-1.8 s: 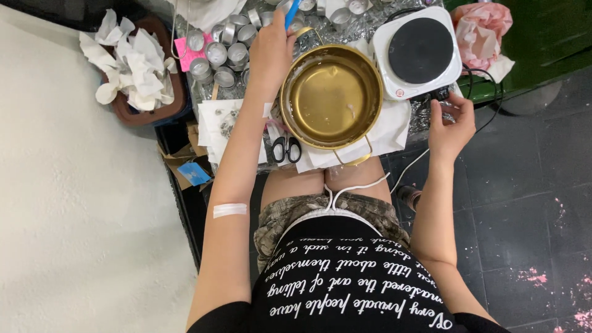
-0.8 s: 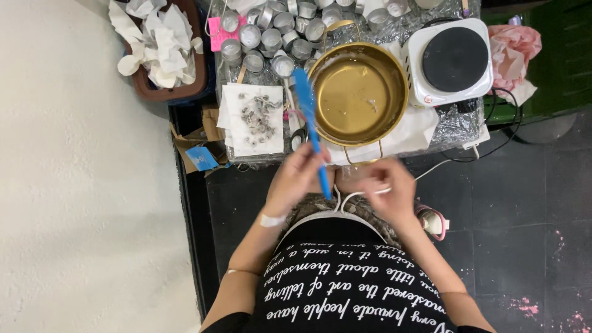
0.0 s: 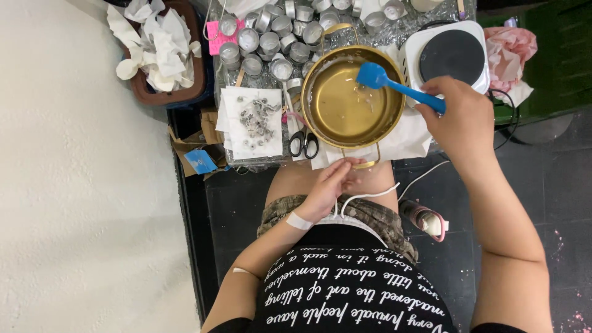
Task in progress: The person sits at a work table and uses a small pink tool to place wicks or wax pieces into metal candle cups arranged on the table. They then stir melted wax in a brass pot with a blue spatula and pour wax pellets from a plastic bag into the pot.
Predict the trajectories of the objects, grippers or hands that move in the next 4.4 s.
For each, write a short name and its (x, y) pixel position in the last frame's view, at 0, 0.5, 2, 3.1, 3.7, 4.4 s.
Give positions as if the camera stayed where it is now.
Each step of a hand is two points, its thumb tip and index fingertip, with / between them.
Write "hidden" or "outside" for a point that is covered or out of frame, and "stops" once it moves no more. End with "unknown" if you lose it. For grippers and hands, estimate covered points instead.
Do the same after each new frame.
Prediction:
blue silicone spatula: (400, 88) (416, 76) (396, 80) (352, 70) (349, 114) (376, 129)
left hand: (347, 165)/(358, 164) (316, 164)/(324, 163) (311, 158)/(319, 168) (311, 155)/(318, 166) (310, 154)/(317, 165) (296, 145)/(305, 156)
right hand: (419, 107)/(425, 93) (416, 69)/(434, 60) (397, 84)/(402, 77) (355, 72)/(359, 64) (352, 118)/(356, 109) (385, 131)/(386, 131)

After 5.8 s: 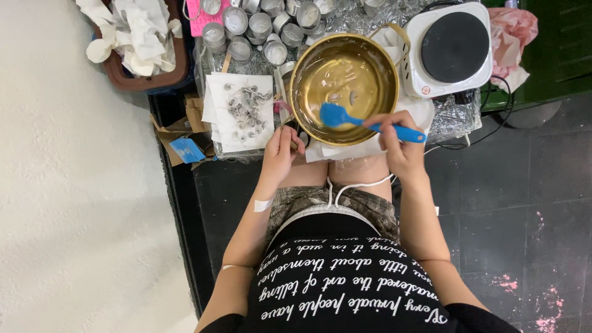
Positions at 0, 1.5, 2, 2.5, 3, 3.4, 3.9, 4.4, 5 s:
blue silicone spatula: (372, 126) (408, 72) (408, 93) (382, 118) (339, 116) (354, 81) (401, 58) (365, 46) (339, 71)
right hand: (383, 125)/(383, 128) (405, 69)/(411, 66) (403, 83)/(410, 84) (377, 99)/(385, 103) (339, 99)/(341, 116) (358, 66)/(363, 79) (398, 49)/(400, 50) (364, 41)/(365, 42) (336, 70)/(335, 68)

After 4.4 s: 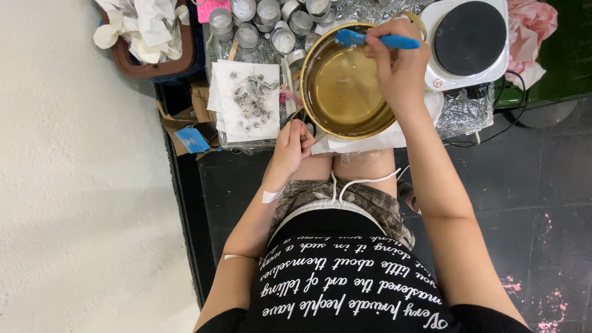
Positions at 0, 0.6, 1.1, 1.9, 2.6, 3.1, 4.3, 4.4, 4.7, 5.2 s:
blue silicone spatula: (376, 40) (347, 64) (381, 108) (357, 83) (381, 133) (405, 97) (390, 137) (408, 130) (396, 103) (411, 116)
brass pot with two handles: (354, 80) (356, 82) (355, 82) (361, 80) (359, 78) (367, 78) stops
right hand: (374, 35)/(376, 36) (345, 64)/(344, 62) (375, 119)/(381, 121) (351, 79)/(353, 88) (385, 123)/(378, 137) (410, 94)/(403, 95) (380, 147)/(383, 145) (400, 135)/(398, 137) (388, 113)/(392, 111) (416, 115)/(407, 120)

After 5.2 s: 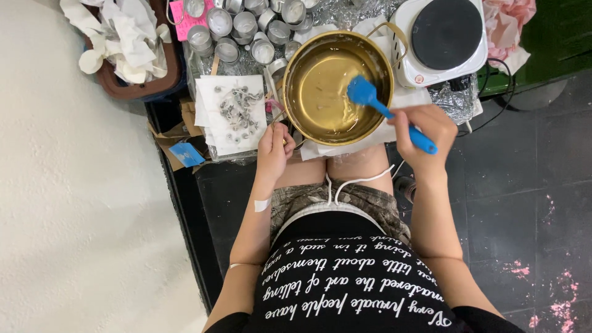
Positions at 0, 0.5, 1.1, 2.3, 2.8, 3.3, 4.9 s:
blue silicone spatula: (390, 116) (392, 132) (368, 139) (424, 123) stops
brass pot with two handles: (338, 88) (343, 89) (348, 92) (395, 86) stops
left hand: (279, 124)/(286, 135) (281, 125)/(288, 135) (280, 125)/(287, 136) (273, 140)/(279, 140) (343, 47)/(339, 40) outside (329, 27)/outside
right hand: (401, 111)/(393, 116) (394, 126)/(390, 134) (365, 134)/(365, 137) (497, 105)/(516, 88) unknown

